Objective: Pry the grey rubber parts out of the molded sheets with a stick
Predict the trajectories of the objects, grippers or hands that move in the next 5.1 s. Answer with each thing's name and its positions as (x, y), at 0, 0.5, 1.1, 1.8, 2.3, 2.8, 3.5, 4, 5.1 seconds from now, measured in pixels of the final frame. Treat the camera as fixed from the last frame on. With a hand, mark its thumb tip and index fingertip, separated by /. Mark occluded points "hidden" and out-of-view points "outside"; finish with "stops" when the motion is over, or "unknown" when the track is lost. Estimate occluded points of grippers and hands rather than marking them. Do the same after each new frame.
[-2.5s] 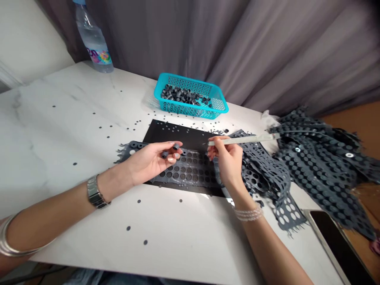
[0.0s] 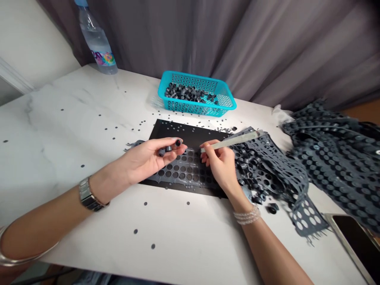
pale flat prying stick: (230, 142) (231, 142) (225, 141) (218, 142) (213, 140) (231, 142) (232, 141) (226, 139) (212, 138)
handful of small grey rubber parts: (169, 148) (181, 87) hidden hidden hidden hidden hidden hidden hidden
handful of small grey rubber parts: hidden hidden hidden (182, 152) (178, 148) (173, 142) (175, 143) (158, 148) hidden
left hand: (174, 142)/(178, 140) (185, 84)/(189, 77) (185, 151)/(187, 148) (186, 152)/(188, 153) (186, 149)/(188, 155) (170, 142)/(176, 140) (172, 144)/(177, 137) (164, 136)/(162, 140) (181, 152)/(183, 155)
right hand: (206, 143)/(201, 150) (206, 143)/(200, 151) (203, 140)/(198, 147) (195, 144)/(192, 155) (194, 145)/(189, 151) (206, 141)/(200, 147) (205, 141)/(201, 147) (200, 140)/(196, 146) (190, 144)/(186, 151)

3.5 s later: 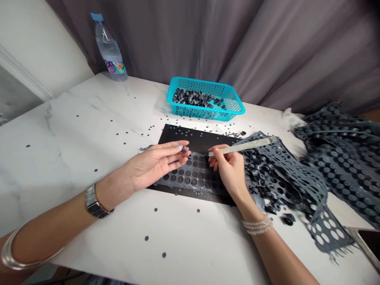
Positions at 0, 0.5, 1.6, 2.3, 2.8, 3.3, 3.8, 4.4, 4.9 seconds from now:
pale flat prying stick: (242, 146) (237, 144) (221, 143) (235, 148) (228, 141) (222, 142) (220, 143) (230, 145) (229, 145)
handful of small grey rubber parts: (185, 149) (168, 154) hidden (173, 148) (169, 150) (185, 157) (183, 157) (171, 149) (172, 152)
left hand: (181, 149)/(187, 143) (173, 141)/(172, 146) (190, 157)/(192, 160) (176, 144)/(182, 140) (173, 147)/(177, 137) (187, 159)/(189, 155) (187, 158)/(187, 158) (177, 143)/(181, 142) (176, 146)/(183, 143)
right hand: (214, 147)/(209, 152) (210, 145)/(204, 151) (198, 150)/(195, 156) (209, 149)/(204, 156) (204, 140)/(199, 144) (198, 148)/(194, 156) (196, 149)/(192, 157) (206, 143)/(200, 149) (205, 144)/(199, 150)

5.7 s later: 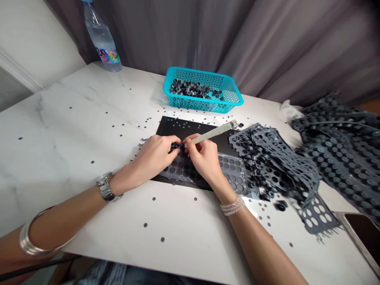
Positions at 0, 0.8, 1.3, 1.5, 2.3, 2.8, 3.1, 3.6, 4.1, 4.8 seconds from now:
handful of small grey rubber parts: (175, 146) (154, 138) (164, 141) (164, 141) (148, 137) (170, 147) (169, 146) (142, 135) (154, 138) hidden
left hand: (178, 149)/(181, 143) (170, 129)/(168, 131) (168, 137)/(175, 130) (170, 135)/(173, 129) (161, 123)/(162, 123) (173, 150)/(175, 144) (173, 148)/(174, 146) (164, 125)/(163, 126) (163, 129)/(165, 126) (285, 103)/(281, 110)

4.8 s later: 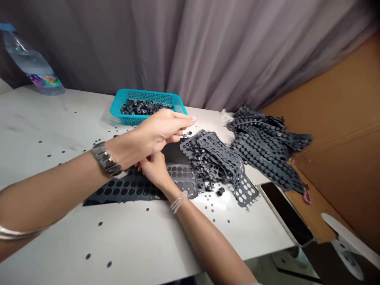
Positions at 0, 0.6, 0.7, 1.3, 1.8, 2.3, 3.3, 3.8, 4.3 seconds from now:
pale flat prying stick: (155, 148) (153, 148) (154, 148) (148, 146) (147, 147) (148, 148) (148, 143) (141, 146) (138, 147)
handful of small grey rubber parts: hidden hidden hidden (118, 164) (117, 165) (94, 150) (93, 154) (108, 167) hidden
left hand: (192, 118)/(187, 124) (126, 61)/(132, 77) (129, 67)/(132, 78) (119, 167)/(124, 163) (119, 166)/(122, 165) (101, 154)/(103, 153) (85, 159)/(90, 149) (113, 168)/(118, 163) (112, 166)/(119, 168)
right hand: (138, 153)/(137, 163) (138, 153)/(133, 159) (138, 153)/(133, 158) (127, 155)/(125, 161) (125, 156)/(124, 164) (126, 156)/(124, 163) (124, 148)/(123, 154) (118, 155)/(118, 163) (116, 156)/(115, 164)

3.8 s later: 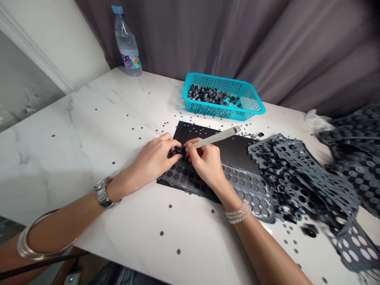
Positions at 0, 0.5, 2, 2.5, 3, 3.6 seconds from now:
pale flat prying stick: (214, 139) (209, 139) (207, 136) (201, 139) (234, 137) (287, 217)
handful of small grey rubber parts: (176, 151) hidden (169, 148) (164, 144) (159, 140) hidden
left hand: (180, 154)/(184, 150) (181, 152)/(186, 156) (174, 152)/(176, 148) (173, 148)/(174, 150) (164, 133)/(167, 131) unknown
right hand: (189, 143)/(185, 150) (187, 144)/(183, 150) (182, 142)/(180, 150) (180, 143)/(177, 148) (205, 131)/(199, 136) (272, 186)/(255, 192)

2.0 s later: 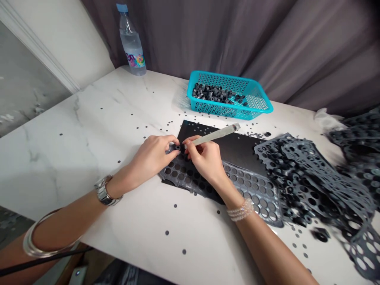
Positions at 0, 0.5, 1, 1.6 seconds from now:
pale flat prying stick: (213, 135) (206, 138) (242, 137) (298, 221)
handful of small grey rubber parts: (174, 147) (169, 143) (164, 139) hidden
left hand: (179, 151)/(181, 148) (178, 148)/(179, 150) (168, 132)/(172, 129) unknown
right hand: (187, 141)/(185, 150) (185, 142)/(181, 148) (211, 130)/(205, 136) (282, 188)/(263, 193)

